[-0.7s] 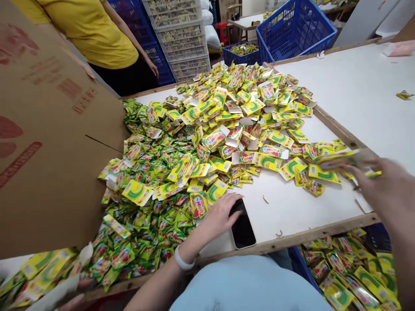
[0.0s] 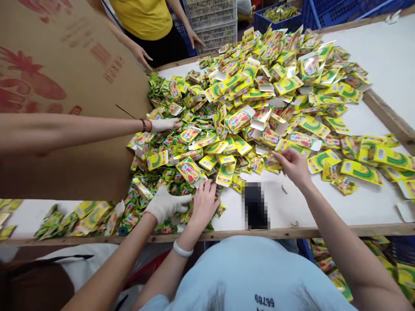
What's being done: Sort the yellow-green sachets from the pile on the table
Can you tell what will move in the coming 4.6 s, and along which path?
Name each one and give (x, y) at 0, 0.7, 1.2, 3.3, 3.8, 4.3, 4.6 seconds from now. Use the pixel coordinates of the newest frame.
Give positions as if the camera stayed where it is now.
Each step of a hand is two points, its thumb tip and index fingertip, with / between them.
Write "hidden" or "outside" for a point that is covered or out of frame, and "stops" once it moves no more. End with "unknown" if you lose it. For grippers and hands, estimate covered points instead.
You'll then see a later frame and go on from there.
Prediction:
stack of yellow-green sachets: hidden (259, 189) (306, 186) hidden hidden hidden hidden
stack of yellow-green sachets: hidden hidden hidden hidden (279, 168) (258, 176) (256, 182)
left hand: (216, 196)/(217, 187) (258, 192)/(257, 190) (260, 168)/(265, 159) (248, 176)/(246, 168) (252, 176)/(249, 165) (250, 173)/(249, 160) (248, 175)/(253, 167)
right hand: (272, 154)/(281, 160) (266, 189)/(267, 185) (308, 187)/(304, 187) outside (277, 161)/(288, 167) (264, 177)/(270, 178) (262, 183)/(269, 183)

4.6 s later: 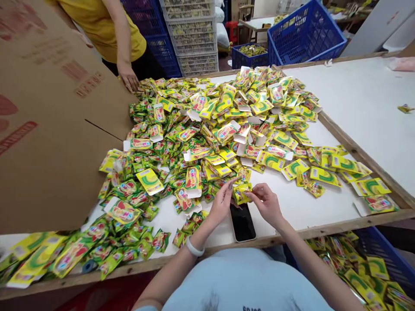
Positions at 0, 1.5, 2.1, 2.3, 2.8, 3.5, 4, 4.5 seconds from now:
stack of yellow-green sachets: (241, 193) (260, 195) (239, 197) (248, 205) hidden hidden hidden hidden
small yellow-green carton: hidden (200, 185) (232, 205) (241, 211) (259, 214) hidden hidden hidden
stack of yellow-green sachets: hidden hidden hidden hidden hidden (249, 170) (242, 189) (261, 197)
left hand: (233, 186)/(238, 179) (207, 196)/(205, 183) (246, 221)/(239, 188) (249, 225)/(245, 191) (267, 231)/(262, 193) (218, 188)/(222, 179) (238, 186)/(243, 192) (222, 178)/(215, 173)
right hand: (247, 194)/(254, 192) (261, 197)/(259, 191) (243, 201)/(235, 203) (249, 206)/(242, 209) (272, 214)/(267, 220) (247, 172)/(247, 173) (249, 189)/(248, 192) (257, 199)/(256, 198)

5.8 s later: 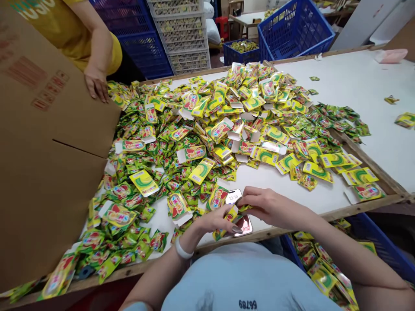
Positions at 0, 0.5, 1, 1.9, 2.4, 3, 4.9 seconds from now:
small yellow-green carton: (227, 220) (236, 232) (313, 152) hidden hidden hidden hidden
small yellow-green carton: (217, 197) (217, 197) (217, 197) (217, 197) (222, 198) (228, 200) hidden
right hand: (246, 210)/(236, 210) (253, 239)/(247, 245) (303, 149)/(305, 149) (249, 174)/(248, 177) (238, 181)/(236, 176) (243, 189)/(243, 185) (258, 165)/(261, 167)

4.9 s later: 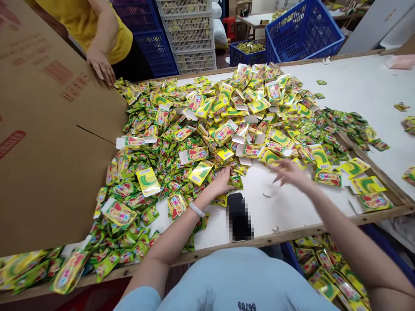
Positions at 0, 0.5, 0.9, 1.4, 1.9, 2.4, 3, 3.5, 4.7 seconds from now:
stack of yellow-green sachets: hidden (247, 184) (268, 175) (239, 198) hidden hidden hidden hidden hidden
small yellow-green carton: (200, 172) (200, 172) (211, 179) (236, 208) (243, 213) (302, 153) hidden hidden hidden
stack of yellow-green sachets: hidden hidden hidden hidden hidden hidden (229, 191) (236, 189) (270, 186)
small yellow-green carton: (195, 155) (195, 155) (195, 155) (195, 155) (195, 155) (195, 155) (195, 155) (195, 155) (233, 196)
left hand: (235, 188)/(235, 174) (232, 184)/(225, 175) (222, 188)/(222, 184) (247, 224)/(238, 212) (255, 242)/(260, 205) (235, 176)/(226, 163) (224, 187)/(220, 174) (226, 181)/(223, 174) (243, 208)/(240, 198)
right hand: (260, 168)/(263, 170) (247, 185)/(245, 182) (265, 176)/(263, 171) (247, 200)/(235, 200) (254, 224)/(245, 228) (290, 155)/(293, 154) (240, 190)/(238, 194) (240, 185)/(236, 182) (264, 181)/(265, 172)

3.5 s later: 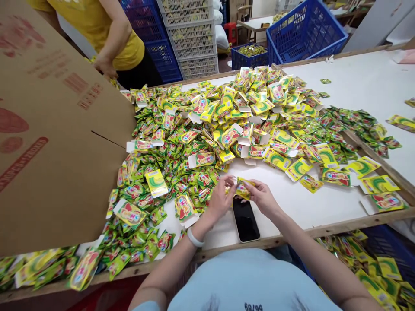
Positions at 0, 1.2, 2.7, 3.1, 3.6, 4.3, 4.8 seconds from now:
stack of yellow-green sachets: (243, 188) (277, 184) hidden hidden hidden hidden hidden
small yellow-green carton: (202, 159) (240, 194) (314, 161) hidden hidden hidden hidden
stack of yellow-green sachets: hidden hidden hidden hidden (238, 195) (247, 191) (279, 197)
small yellow-green carton: (185, 209) (185, 209) (185, 209) (185, 209) (185, 209) (186, 219) (207, 216)
green sachet: hidden hidden hidden hidden (244, 213) (282, 203) (282, 203)
left hand: (232, 181)/(229, 174) (250, 206)/(246, 197) (238, 190)/(236, 182) (214, 189)/(216, 182) (221, 191)/(226, 194) (189, 212)/(204, 199) unknown
right hand: (246, 184)/(242, 182) (271, 180)/(272, 171) (325, 159)/(330, 153) (226, 198)/(231, 191) (238, 192)/(241, 194) (246, 196)/(244, 195) (278, 198)/(280, 200)

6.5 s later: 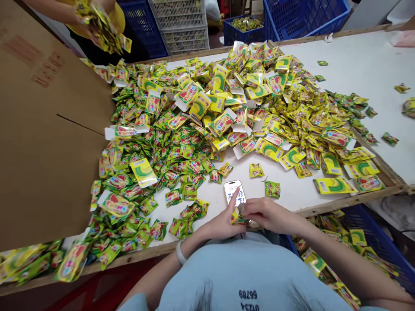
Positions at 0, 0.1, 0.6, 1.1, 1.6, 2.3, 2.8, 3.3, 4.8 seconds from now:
small yellow-green carton: (239, 215) (239, 210) (299, 170) hidden hidden hidden hidden hidden hidden
green sachet: (272, 189) (272, 189) (272, 189) (268, 186) (263, 183) (274, 177) (274, 165) hidden hidden
small yellow-green carton: hidden hidden hidden (254, 160) (254, 160) (247, 163) (252, 180) (249, 194) hidden
left hand: (248, 231)/(239, 188) (248, 226)/(238, 185) (261, 198)/(265, 173) (246, 171)/(245, 167) (243, 181)/(246, 178) (247, 169)/(253, 160) (259, 192)/(256, 186) (259, 211)/(257, 180) (237, 190)/(240, 192)
right hand: (245, 214)/(243, 225) (244, 211)/(244, 221) (309, 167)/(306, 168) (279, 190)/(280, 186) (269, 186)/(264, 187) (276, 176)/(274, 178) (277, 169)/(278, 163) unknown

